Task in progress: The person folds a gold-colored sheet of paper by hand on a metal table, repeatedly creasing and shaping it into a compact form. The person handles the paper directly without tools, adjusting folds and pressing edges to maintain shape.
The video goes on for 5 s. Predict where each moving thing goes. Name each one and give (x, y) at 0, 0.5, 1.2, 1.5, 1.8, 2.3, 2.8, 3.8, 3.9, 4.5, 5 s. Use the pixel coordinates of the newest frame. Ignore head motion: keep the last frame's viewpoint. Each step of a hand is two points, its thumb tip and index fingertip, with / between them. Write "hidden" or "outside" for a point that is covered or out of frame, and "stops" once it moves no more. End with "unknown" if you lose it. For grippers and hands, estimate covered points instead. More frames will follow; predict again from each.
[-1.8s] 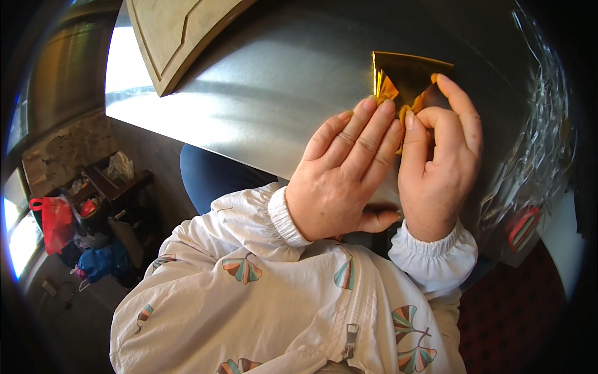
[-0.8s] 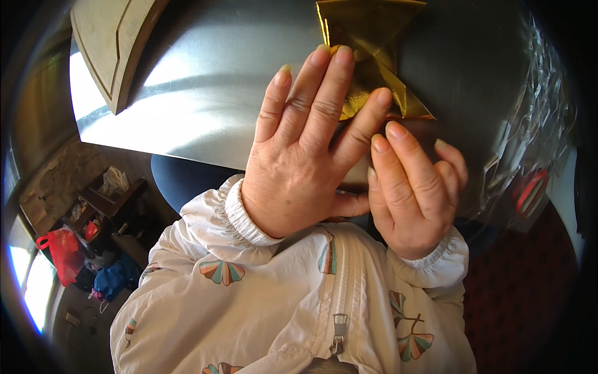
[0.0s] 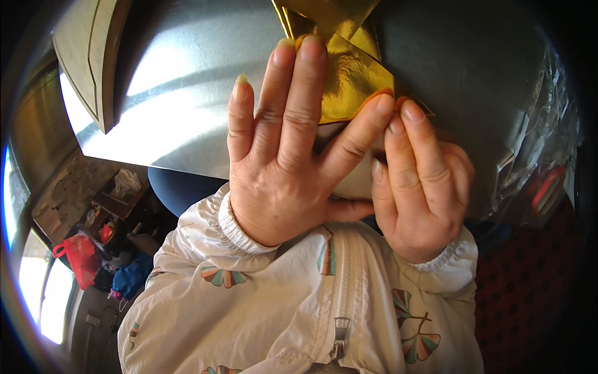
folded gold paper piece: (348, 51) (350, 50) (354, 33) (351, 31) (360, 23) (361, 17) (358, 90) (413, 237) (413, 235) (391, 222) (400, 213)
left hand: (385, 201)/(374, 93) (389, 189)/(374, 89) (350, 180)/(346, 67) (348, 176)/(332, 58) (360, 162)/(345, 29) outside (329, 38)/(310, 40) (381, 242)/(374, 204) (384, 244)/(376, 205) (365, 242)/(407, 135) (393, 258)/(433, 174)
right hand: (387, 158)/(394, 117) (387, 154)/(397, 111) (358, 133)/(360, 88) (351, 125)/(360, 78) (354, 119)/(361, 73) (348, 107)/(360, 69) (368, 124)/(401, 95) (435, 248)/(440, 240) (437, 245)/(440, 237) (400, 253)/(415, 233) (404, 225)/(414, 219)

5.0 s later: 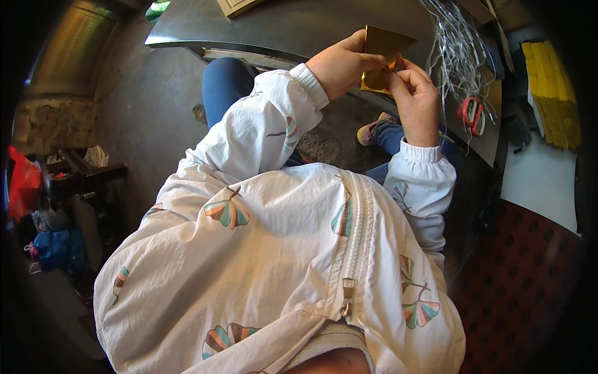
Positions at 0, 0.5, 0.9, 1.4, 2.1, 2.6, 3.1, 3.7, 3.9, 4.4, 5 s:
folded gold paper piece: (383, 56) (377, 56) (372, 49) (364, 48) (370, 27) outside outside hidden hidden hidden hidden
wooden cutting board: (238, 6) (238, 6) (238, 6) (238, 6) outside outside outside outside outside stops
gold foil sheet with white back: hidden hidden hidden hidden outside outside outside outside outside outside (340, 29)
left hand: (386, 52)/(389, 44) (368, 58)/(379, 68) (369, 59)/(378, 65) (375, 76)/(375, 86) (292, 12)/outside outside outside (268, 4)/outside (269, 6)/outside (283, 12)/outside (292, 70)/(300, 63)
right hand: (386, 73)/(391, 79) (390, 70)/(393, 72) (386, 74)/(381, 67) (393, 69)/(380, 72) (384, 41)/(379, 40) outside/(349, 2) outside outside outside outside (403, 90)/(399, 76)

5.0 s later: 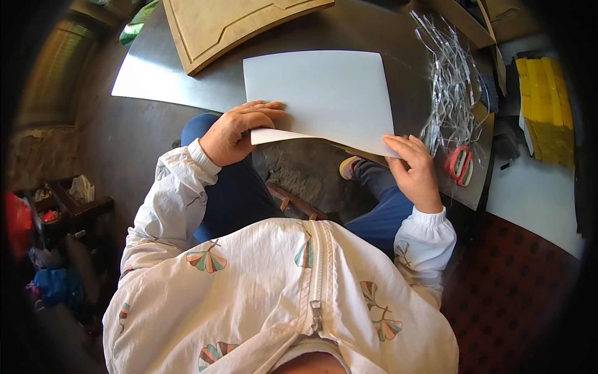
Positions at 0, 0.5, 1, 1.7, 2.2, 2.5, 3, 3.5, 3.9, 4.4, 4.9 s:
gold foil sheet with white back: (320, 101) (322, 90) (316, 84) (318, 76) (301, 78) (303, 79) (310, 74) (319, 66) (310, 73) (305, 81) (305, 81)
left hand: (267, 135)/(275, 128) (260, 100)/(259, 100) (255, 90)/(250, 96) (253, 76)/(246, 81) (258, 77)/(254, 81) (264, 76)/(258, 78) (261, 76)/(258, 77) (256, 71)/(252, 75) (264, 74)/(259, 80) stops
right hand: (388, 152)/(385, 137) (391, 107)/(389, 112) (389, 103)/(395, 114) (394, 103)/(398, 119) (400, 105)/(406, 121) (402, 101)/(407, 117) (406, 100)/(407, 110) (399, 99)/(402, 109) (403, 102)/(406, 110) (408, 105)/(412, 113) (409, 104)/(412, 113)

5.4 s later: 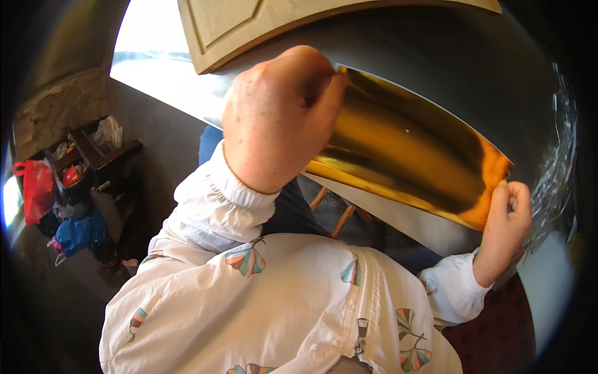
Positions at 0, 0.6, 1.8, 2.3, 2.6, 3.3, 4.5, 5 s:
gold foil sheet with white back: (413, 148) (418, 155) (401, 134) (407, 122) (404, 134) (397, 103) (421, 136) (424, 139)
left hand: (338, 81)/(324, 85) (320, 75)/(310, 78) (337, 70)/(315, 63) (426, 236)/(451, 149) (337, 227)/(335, 143) (459, 182)/(489, 131) (438, 187)/(473, 151) (438, 209)/(472, 159)
right hand: (503, 183)/(502, 193) (498, 182)/(496, 192) (440, 129)/(489, 155) (457, 127)/(492, 144) (442, 117)/(489, 142) (460, 135)/(482, 131) (417, 207)/(454, 191) (448, 197)/(486, 179)

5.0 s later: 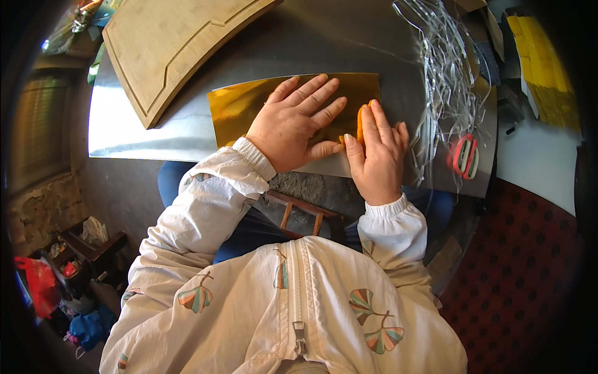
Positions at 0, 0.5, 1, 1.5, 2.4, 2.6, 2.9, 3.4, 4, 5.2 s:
left hand: (341, 147)/(344, 97) (333, 152)/(353, 111) unknown
right hand: (349, 136)/(369, 102) (379, 121)/(393, 83) (391, 85)/(403, 60) (384, 84)/(398, 55) (392, 85)/(400, 55) (392, 89)/(403, 55) (387, 85)/(397, 56) (386, 86)/(396, 55) (386, 84)/(398, 57) (378, 75)/(404, 61)

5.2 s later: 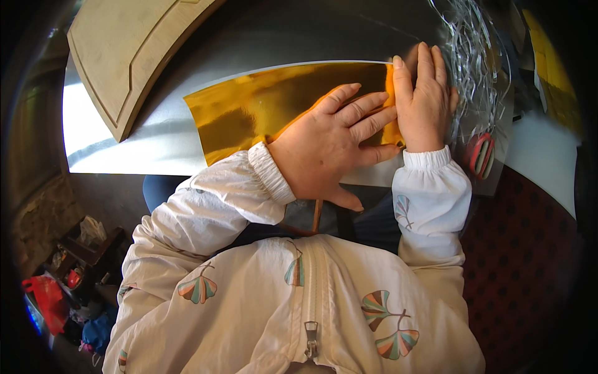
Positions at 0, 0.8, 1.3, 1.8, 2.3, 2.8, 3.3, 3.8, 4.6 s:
gold foil sheet with white back: (292, 108) (298, 106) (297, 109) (293, 102) (294, 103) (323, 106) (320, 99) (302, 70) (290, 65)
left hand: (357, 200)/(398, 150) (358, 201)/(398, 146) (360, 201)/(396, 150) (370, 206)/(403, 117) (258, 180)/(218, 111) (255, 162)/(246, 124) (252, 144)/(245, 117) (240, 113)/(232, 105) (256, 150)/(251, 119)
right hand: (396, 59)/(424, 44) (398, 132)/(428, 103) (395, 133)/(428, 99) (393, 143)/(411, 110) (362, 143)/(387, 104) (284, 163)/(279, 134) (300, 133)/(299, 123) (302, 77)/(307, 71) (292, 51)/(306, 53)

